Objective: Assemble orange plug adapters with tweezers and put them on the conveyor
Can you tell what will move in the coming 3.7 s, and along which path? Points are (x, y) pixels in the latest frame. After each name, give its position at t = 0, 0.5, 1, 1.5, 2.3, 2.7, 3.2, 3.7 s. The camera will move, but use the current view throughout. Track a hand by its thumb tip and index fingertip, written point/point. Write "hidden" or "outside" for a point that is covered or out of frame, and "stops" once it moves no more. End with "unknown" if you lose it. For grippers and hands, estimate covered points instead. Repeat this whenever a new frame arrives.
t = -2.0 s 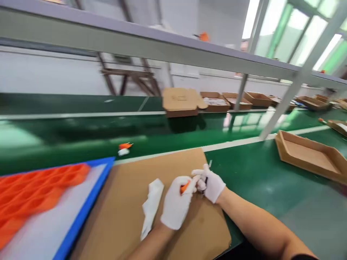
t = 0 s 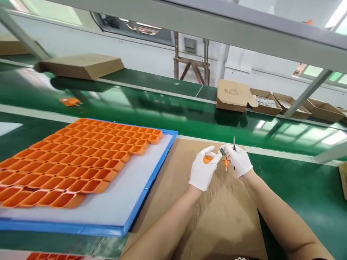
orange plastic adapter shell: (208, 159) (219, 174) (216, 174) (219, 166) (229, 168) (231, 171) (229, 172) (232, 176)
orange plug cap with wired circuit board: (224, 157) (230, 173) (235, 171) (239, 164) (252, 164) (252, 164) (255, 163) (251, 168)
metal tweezers: (234, 148) (240, 170) (239, 179) (252, 174) (264, 179) (262, 179) (265, 181) (263, 196)
left hand: (220, 153)/(214, 149) (231, 160)/(228, 171) (233, 167)/(221, 177) (226, 170)/(220, 158) (230, 171)/(234, 159) (233, 179)/(236, 167) (230, 179)/(232, 166) (236, 182)/(237, 171)
right hand: (223, 144)/(221, 150) (226, 170)/(225, 163) (225, 176)/(222, 163) (235, 172)/(234, 160) (245, 174)/(249, 162) (245, 176)/(249, 163) (248, 176)/(251, 164) (243, 183)/(249, 168)

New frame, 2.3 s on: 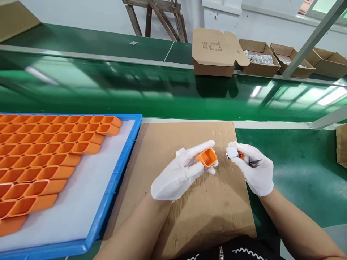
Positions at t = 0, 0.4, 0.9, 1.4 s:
orange plastic adapter shell: (207, 157) (209, 163) (209, 161) (213, 166)
orange plug cap with wired circuit board: (235, 153) (234, 155) (236, 157) (229, 168)
metal tweezers: (254, 163) (250, 166) (254, 171) (251, 194)
left hand: (208, 162)/(214, 144) (213, 172)/(214, 157) (211, 168)/(213, 154) (218, 174)/(218, 160)
right hand: (231, 159)/(234, 145) (232, 161)/(234, 148) (233, 163)/(235, 151) (227, 173)/(231, 160)

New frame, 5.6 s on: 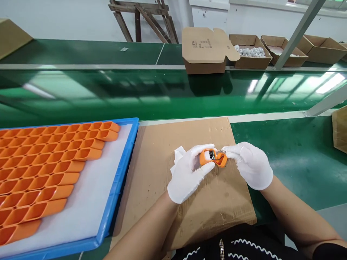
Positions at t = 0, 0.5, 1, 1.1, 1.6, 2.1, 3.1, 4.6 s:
orange plastic adapter shell: hidden (209, 163) (211, 163) (212, 162) (211, 160) (212, 163) (208, 159) (207, 99)
orange plug cap with wired circuit board: (218, 158) (222, 166) (223, 166) (224, 166) (222, 163) (224, 167) (215, 163) (202, 83)
metal tweezers: (223, 152) (222, 156) (244, 152) (241, 145) (226, 153) (233, 156) (236, 161) (225, 141)
right hand: (229, 153)/(222, 151) (233, 155)/(221, 155) (233, 149)/(227, 149) (237, 144)/(231, 141) (234, 156)/(218, 152) (232, 158)/(218, 155) (226, 164)/(213, 159) (222, 141)/(220, 140)

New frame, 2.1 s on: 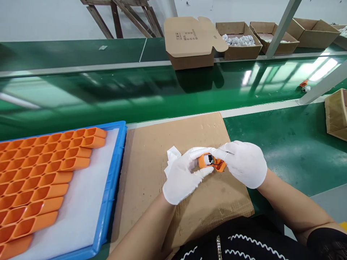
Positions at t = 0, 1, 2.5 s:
orange plastic adapter shell: (205, 161) (198, 157) (192, 94)
orange plug cap with wired circuit board: (217, 164) (207, 160) (185, 76)
metal tweezers: (227, 152) (229, 156) (219, 137)
left hand: (212, 166)/(212, 153) (208, 164)/(201, 150) (180, 87)/(193, 85)
right hand: (226, 154)/(211, 152) (219, 160)/(205, 157) (216, 137)/(214, 136)

